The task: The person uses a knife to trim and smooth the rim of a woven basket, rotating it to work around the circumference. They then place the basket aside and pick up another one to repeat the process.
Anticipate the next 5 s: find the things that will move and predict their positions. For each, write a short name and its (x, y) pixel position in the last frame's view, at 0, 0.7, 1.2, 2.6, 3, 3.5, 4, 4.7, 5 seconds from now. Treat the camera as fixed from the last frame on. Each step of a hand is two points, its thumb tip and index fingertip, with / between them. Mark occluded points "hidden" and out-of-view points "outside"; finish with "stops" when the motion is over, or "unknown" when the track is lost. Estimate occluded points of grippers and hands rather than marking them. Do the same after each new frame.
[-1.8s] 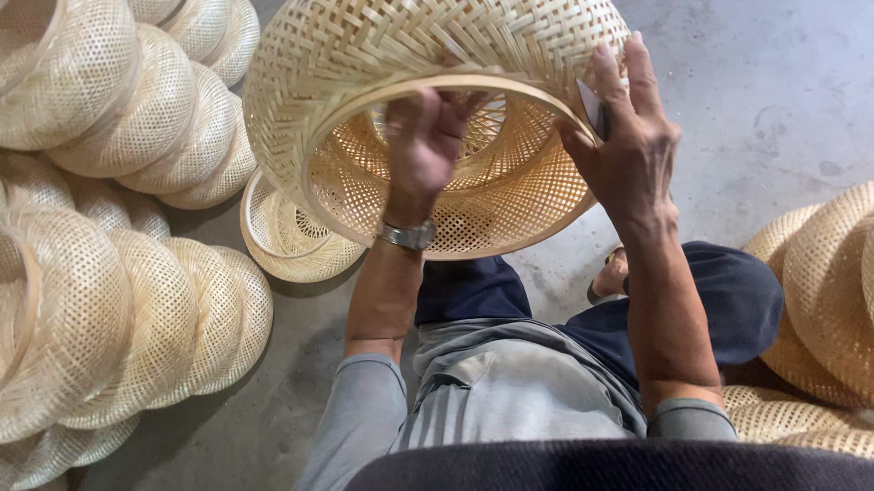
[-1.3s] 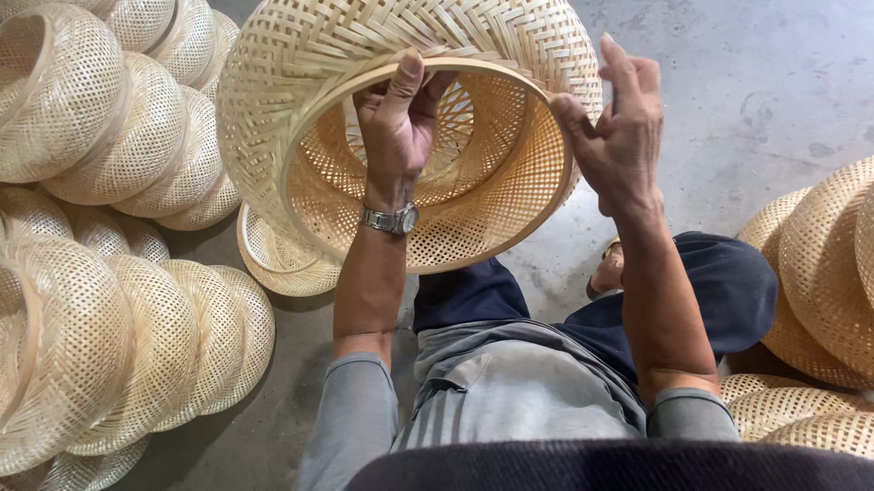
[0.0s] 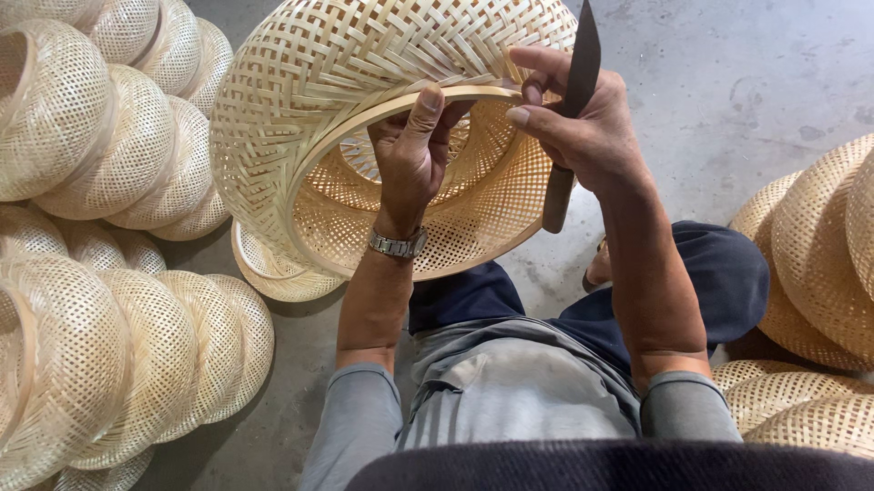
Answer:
large woven bamboo basket: (396, 125) (401, 127) (403, 126) (429, 110) (420, 129) (421, 133) (425, 134) (432, 130) (433, 133)
knife with wooden handle: (571, 120) (555, 128) (523, 109) (573, 62) (541, 108) (570, 115) (571, 131) stops
left hand: (430, 93)/(435, 79) (412, 101)/(415, 82) (428, 99)/(438, 89) (393, 49)/(414, 32) (411, 60)/(436, 49) (440, 78)/(474, 72) (449, 68)/(451, 58) stops
right hand: (519, 118)/(517, 60) (503, 138)/(527, 67) (474, 122)/(475, 76) (513, 100)/(558, 27) (498, 135)/(522, 60) (511, 113)/(510, 71) (510, 141)/(505, 84) (518, 130)/(501, 68) (517, 131)/(492, 57)

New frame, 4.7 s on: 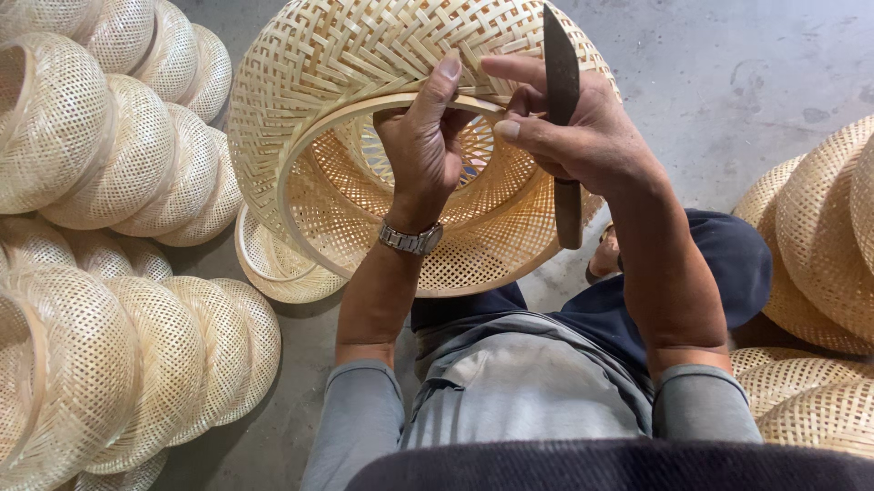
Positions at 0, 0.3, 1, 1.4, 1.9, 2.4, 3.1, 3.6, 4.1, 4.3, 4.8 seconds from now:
large woven bamboo basket: (423, 131) (425, 134) (424, 136) (421, 135) (424, 139) (411, 139) (417, 142) (441, 132) (403, 120) stops
knife with wooden handle: (564, 127) (561, 127) (559, 130) (581, 134) (525, 127) (568, 129) (554, 156) (581, 136) (587, 127) (589, 123) (588, 136)
left hand: (443, 69)/(440, 58) (440, 70)/(440, 56) (442, 73)/(445, 57) (437, 73)/(434, 60) (439, 79)/(447, 66) (407, 86)/(421, 65) (407, 94)/(429, 72) (325, 97)/(362, 72) (366, 46)/(376, 42) (372, 53)/(383, 49) (375, 72)/(388, 56)
right hand: (510, 129)/(491, 66) (509, 131)/(481, 55) (505, 138)/(479, 59) (523, 135)/(512, 85) (483, 152)/(480, 80) (503, 128)/(535, 70) (482, 154)/(488, 89) (522, 109)/(538, 69) (543, 102)/(563, 65) (536, 106)/(540, 67) (561, 105)/(549, 70)

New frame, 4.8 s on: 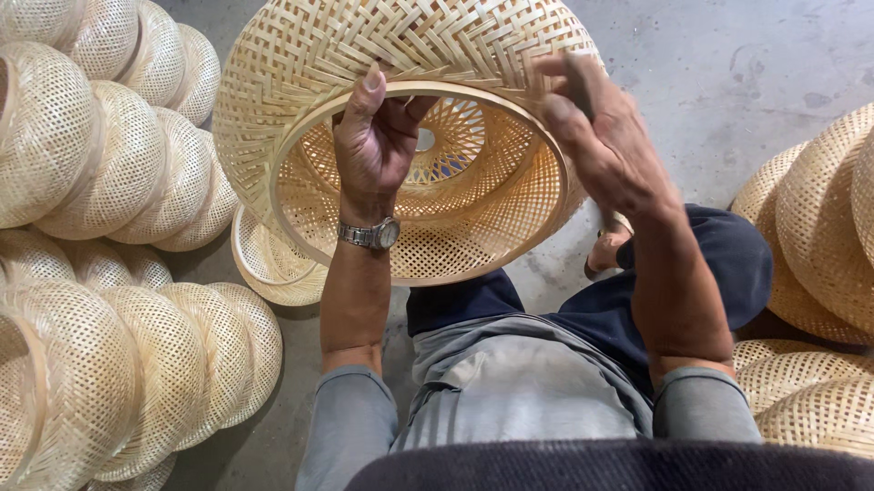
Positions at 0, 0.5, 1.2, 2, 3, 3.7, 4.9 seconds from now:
knife with wooden handle: (590, 136) (644, 169) (620, 153) (591, 159) (615, 117) (570, 130) (570, 103)
left hand: (370, 79)/(383, 63) (410, 110)/(403, 96) (433, 99)/(413, 73) (435, 100)/(412, 72) (440, 94)/(414, 67) (434, 97)/(407, 65) (415, 77)/(427, 70)
right hand: (561, 107)/(547, 71) (546, 136)/(574, 148) (527, 120)/(562, 134) (520, 105)/(544, 121) (542, 83)/(572, 124) (513, 118)/(506, 72) (507, 101)/(511, 49)

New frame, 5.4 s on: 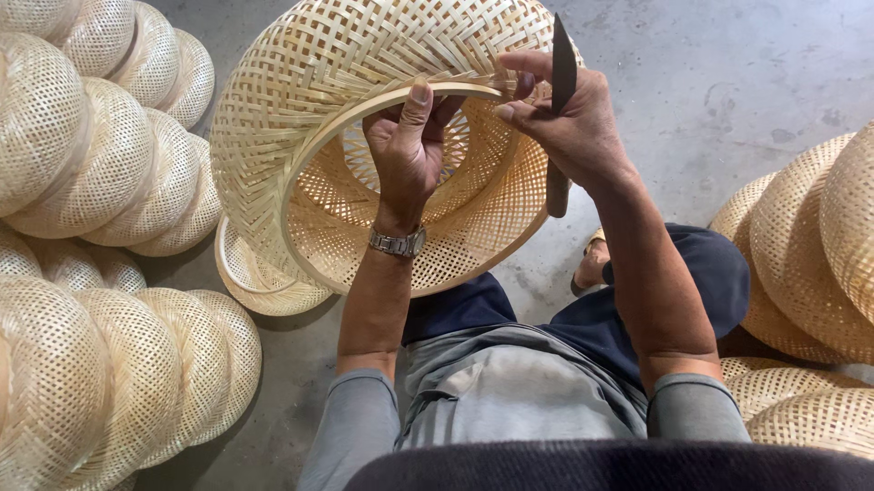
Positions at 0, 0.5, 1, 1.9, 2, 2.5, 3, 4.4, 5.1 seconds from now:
large woven bamboo basket: (399, 131) (394, 141) (441, 129) (402, 127) (404, 131) (404, 135) (412, 129) (578, 134) (579, 142)
knife with wooden handle: (561, 116) (544, 97) (590, 116) (547, 153) (539, 153) (549, 142) (586, 171) (575, 312) (568, 296)
left hand: (418, 86)/(428, 74) (425, 92)/(436, 88) (386, 105)/(396, 96) (407, 89)/(429, 87) (413, 98)/(433, 85) (434, 96)/(457, 95) (452, 85)/(475, 86) (548, 55)/(561, 63) (531, 121)/(540, 109)
right hand: (498, 112)/(501, 64) (499, 128)/(534, 46) (576, 90)/(591, 50) (501, 162)/(518, 95) (479, 166)/(502, 85) (500, 154)/(539, 80) (554, 166)/(584, 123) (590, 262)/(576, 268) (572, 258)/(562, 261)

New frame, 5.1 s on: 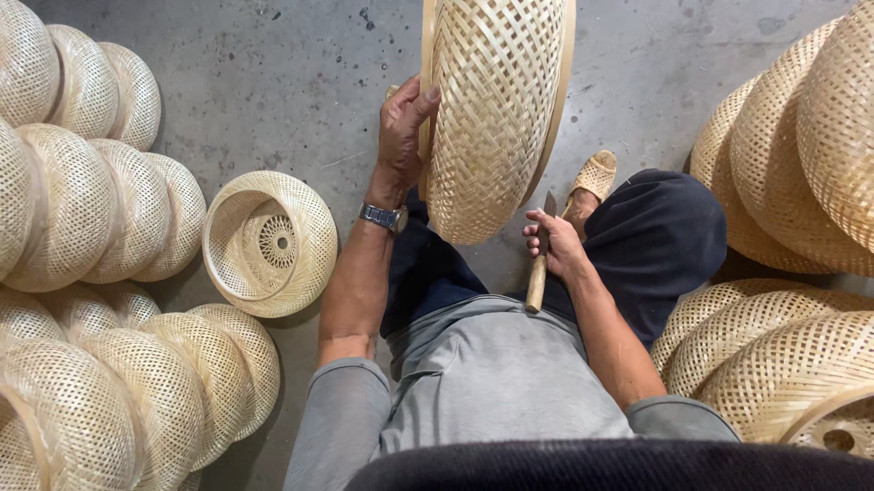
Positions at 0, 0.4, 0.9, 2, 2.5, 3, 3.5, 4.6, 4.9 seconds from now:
large woven bamboo basket: (494, 98) (493, 107) (478, 114) (407, 113) (413, 124) (409, 127) (358, 76) (405, 91) (404, 86)
knife with wooden handle: (542, 251) (542, 249) (550, 248) (646, 94) (687, 63) (658, 81) (552, 182) (570, 183) (562, 194)
left hand: (432, 87)/(447, 68) (418, 109)/(440, 89) (364, 149)/(413, 124) (271, 134)/(325, 105) (276, 129)/(328, 101) (278, 154)/(328, 128) (275, 99)/(328, 73) (297, 108)/(341, 86) (293, 105)/(338, 86)
right hand: (539, 211)/(530, 215) (535, 212)/(529, 214) (548, 207)/(536, 203) (674, 46)/(619, 24) (660, 41)/outside outside (579, 120)/(541, 129) (590, 134)/(561, 150) (586, 148)/(554, 155)

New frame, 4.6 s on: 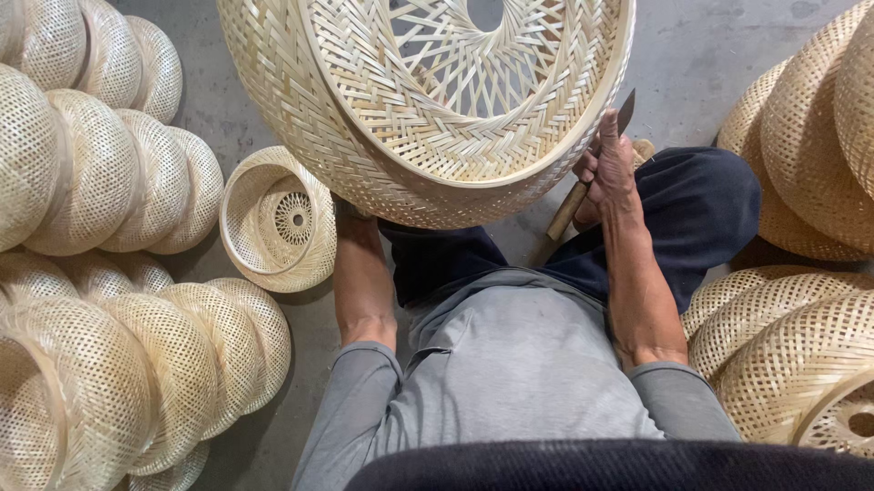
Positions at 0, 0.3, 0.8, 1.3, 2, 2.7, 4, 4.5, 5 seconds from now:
large woven bamboo basket: (426, 71) (426, 65) (424, 38) (405, 45) (406, 54) (424, 66) (490, 57) (507, 75) (510, 70)
knife with wooden handle: (593, 166) (585, 179) (604, 175) (579, 135) (602, 145) (564, 142) (611, 218) (619, 213) (622, 219)
left hand: (321, 88)/(364, 67) (317, 85)/(361, 66) (306, 74)/(351, 58) (314, 64)/(356, 48) (337, 71)/(377, 58) (344, 120)/(379, 108) (410, 28)/(443, 11) (420, 0)/outside outside/(471, 7)
right hand: (615, 115)/(585, 133) (610, 130)/(577, 139) (641, 118)/(605, 110) (591, 71)/(591, 20) (624, 68)/(623, 32) (565, 66)/(565, 28) (601, 174)/(597, 173) (613, 167)/(603, 163) (609, 176)/(600, 167)

